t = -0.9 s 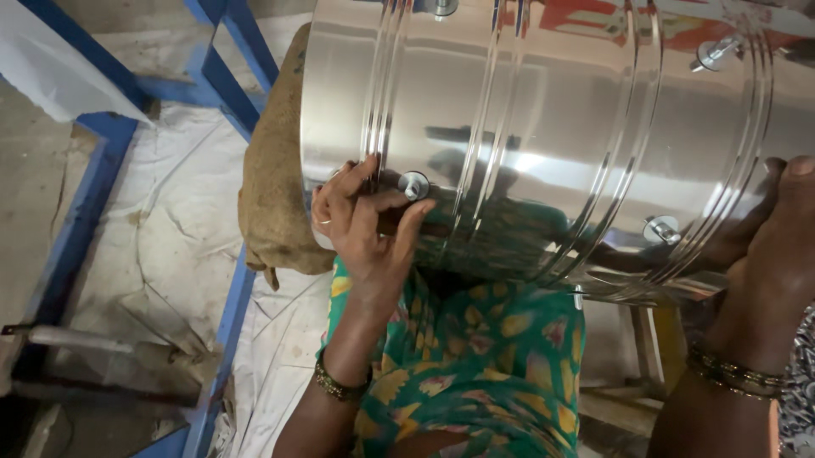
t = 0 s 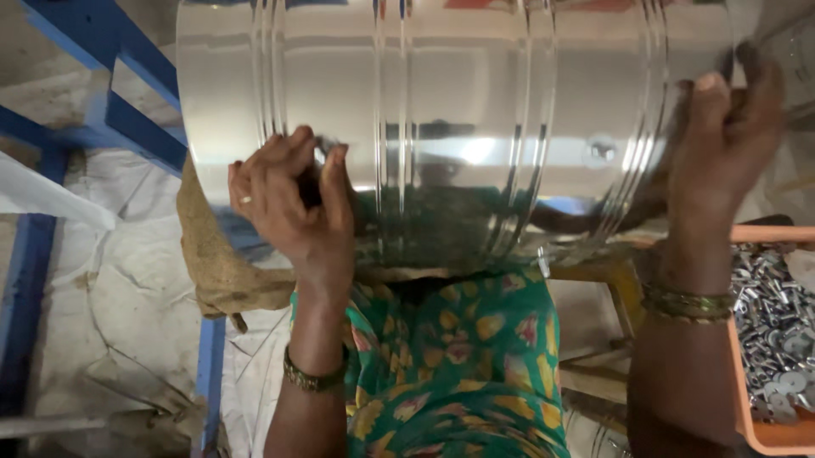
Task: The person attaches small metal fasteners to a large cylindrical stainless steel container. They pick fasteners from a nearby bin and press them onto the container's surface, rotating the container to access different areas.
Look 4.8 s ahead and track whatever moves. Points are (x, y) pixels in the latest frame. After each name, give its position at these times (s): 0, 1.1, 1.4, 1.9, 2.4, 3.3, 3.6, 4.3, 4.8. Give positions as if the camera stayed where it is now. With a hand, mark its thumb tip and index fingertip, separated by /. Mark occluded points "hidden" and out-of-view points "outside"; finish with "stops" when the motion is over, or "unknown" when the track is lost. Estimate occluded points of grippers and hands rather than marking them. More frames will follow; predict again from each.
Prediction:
large ribbed stainless steel drum: (461, 121) (439, 132) (454, 169) (426, 132) (417, 135) (427, 124) (430, 133) (426, 175) (415, 149)
left hand: (334, 152)/(315, 147) (276, 288)/(268, 274) (245, 268)/(223, 236) (258, 264)/(265, 257) (260, 267)/(270, 262) (271, 261)/(279, 254) (271, 273)/(280, 262) (225, 284)/(209, 242) (258, 269)/(238, 247)
right hand: (715, 87)/(724, 65) (654, 251)/(627, 262) (720, 226)/(691, 237) (676, 179)/(717, 143) (632, 141)/(676, 87) (600, 78)/(620, 85) (652, 194)/(703, 164) (705, 237)/(695, 219) (585, 253)/(604, 219)

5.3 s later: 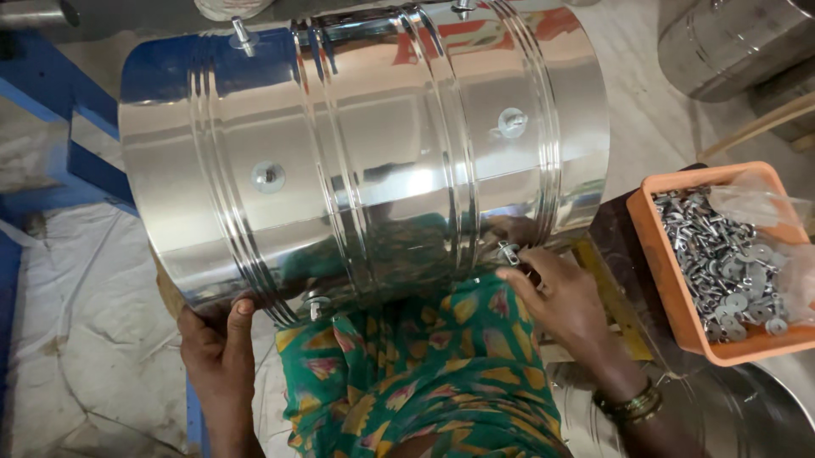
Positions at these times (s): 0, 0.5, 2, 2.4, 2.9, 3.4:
large ribbed stainless steel drum: (364, 155) (362, 161) (364, 168) (375, 165) (384, 161) (387, 164)
left hand: (244, 300)/(225, 293) (239, 302)/(223, 289) (222, 311)/(207, 286) (221, 306)/(182, 271) (212, 301)/(239, 298) (222, 295)/(245, 305)
right hand: (503, 272)/(521, 259) (517, 277)/(527, 270) (579, 104)/(583, 95) (580, 103)/(575, 108) (591, 92)/(579, 104) (591, 89)/(578, 103)

